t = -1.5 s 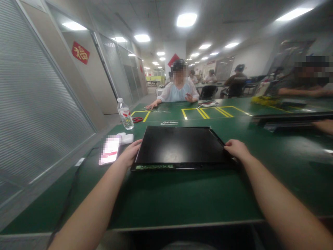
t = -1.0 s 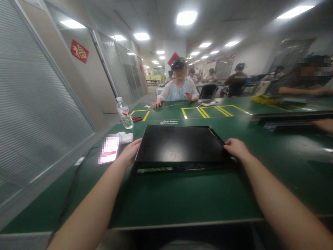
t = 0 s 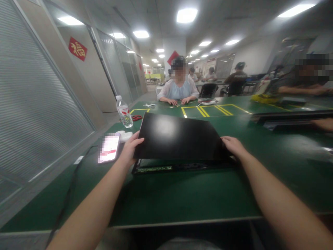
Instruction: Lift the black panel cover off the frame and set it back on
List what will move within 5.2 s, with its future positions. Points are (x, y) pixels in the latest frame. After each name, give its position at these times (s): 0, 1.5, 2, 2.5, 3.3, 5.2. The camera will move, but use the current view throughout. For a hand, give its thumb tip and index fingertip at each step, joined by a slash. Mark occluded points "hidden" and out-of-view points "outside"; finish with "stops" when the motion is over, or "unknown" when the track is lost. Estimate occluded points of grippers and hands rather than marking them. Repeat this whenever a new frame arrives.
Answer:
thin black panel cover: (181, 138) hidden hidden (242, 127) (244, 130) hidden
left hand: (146, 140)/(147, 128) (142, 146)/(141, 142) (143, 153)/(144, 145) (139, 153)/(143, 145) (139, 153)/(143, 146) (141, 136)/(142, 136)

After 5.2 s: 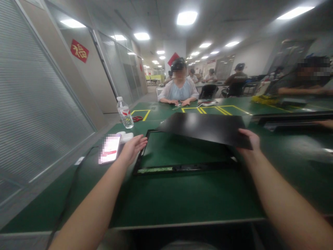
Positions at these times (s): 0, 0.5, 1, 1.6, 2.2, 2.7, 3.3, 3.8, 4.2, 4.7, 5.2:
thin black panel cover: hidden (185, 136) (176, 134) (177, 138) (181, 141) (182, 142) stops
left hand: (142, 137)/(143, 137) (141, 141)/(142, 136) (136, 141)/(135, 134) (142, 145)/(138, 141) (148, 147)/(141, 143) (151, 148)/(144, 145) (153, 150)/(146, 146) (154, 152)/(148, 142) (154, 152)/(148, 142) (154, 150)/(148, 142) (148, 144)/(147, 139)

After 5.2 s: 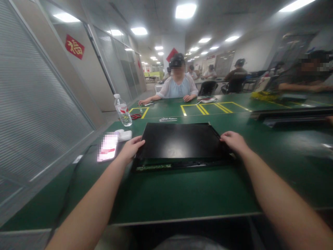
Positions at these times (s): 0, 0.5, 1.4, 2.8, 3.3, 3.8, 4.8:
left hand: (147, 142)/(145, 137) (147, 148)/(147, 144) (146, 149)/(148, 146) (142, 149)/(137, 152) (141, 148)/(139, 155) (140, 145)/(137, 150) (146, 140)/(141, 136)

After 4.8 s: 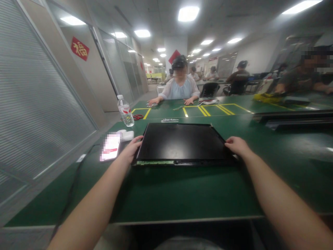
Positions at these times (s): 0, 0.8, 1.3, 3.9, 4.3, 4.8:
thin black panel cover: (183, 142) (183, 141) (183, 141) (245, 126) (247, 129) (246, 129)
left hand: (148, 141)/(144, 137) (148, 142)/(146, 139) (152, 143)/(148, 137) (143, 147)/(143, 143) (141, 150)/(143, 145) (141, 150)/(145, 146)
right hand: (226, 145)/(225, 145) (225, 145)/(224, 144) (225, 145)/(224, 142) (257, 132)/(268, 131) (254, 136)/(260, 134) (253, 139)/(258, 137)

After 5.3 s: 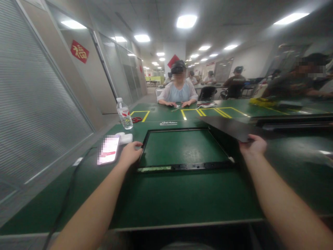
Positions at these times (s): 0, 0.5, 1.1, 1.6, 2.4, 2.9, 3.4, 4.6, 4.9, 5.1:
thin black panel cover: (233, 128) (200, 128) (179, 138) (172, 140) (178, 143) (179, 143) (181, 144) stops
left hand: (141, 150)/(143, 146) (136, 136)/(142, 138) (132, 139)/(133, 134) (134, 142)/(139, 133) (144, 143)/(142, 137) (147, 146)/(143, 139) (148, 146)/(144, 140) stops
right hand: (247, 135)/(252, 134) (236, 131)/(236, 128) unknown

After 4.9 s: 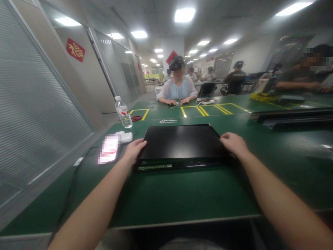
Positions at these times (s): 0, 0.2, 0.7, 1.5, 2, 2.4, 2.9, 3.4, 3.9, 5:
left hand: (149, 142)/(146, 140) (149, 143)/(146, 140) (149, 143)/(146, 141) (147, 141)/(145, 139) (147, 146)/(147, 146) (147, 147)/(148, 147) (147, 148)/(148, 149) (147, 148)/(149, 149) (147, 148)/(148, 149) (141, 149)/(140, 151)

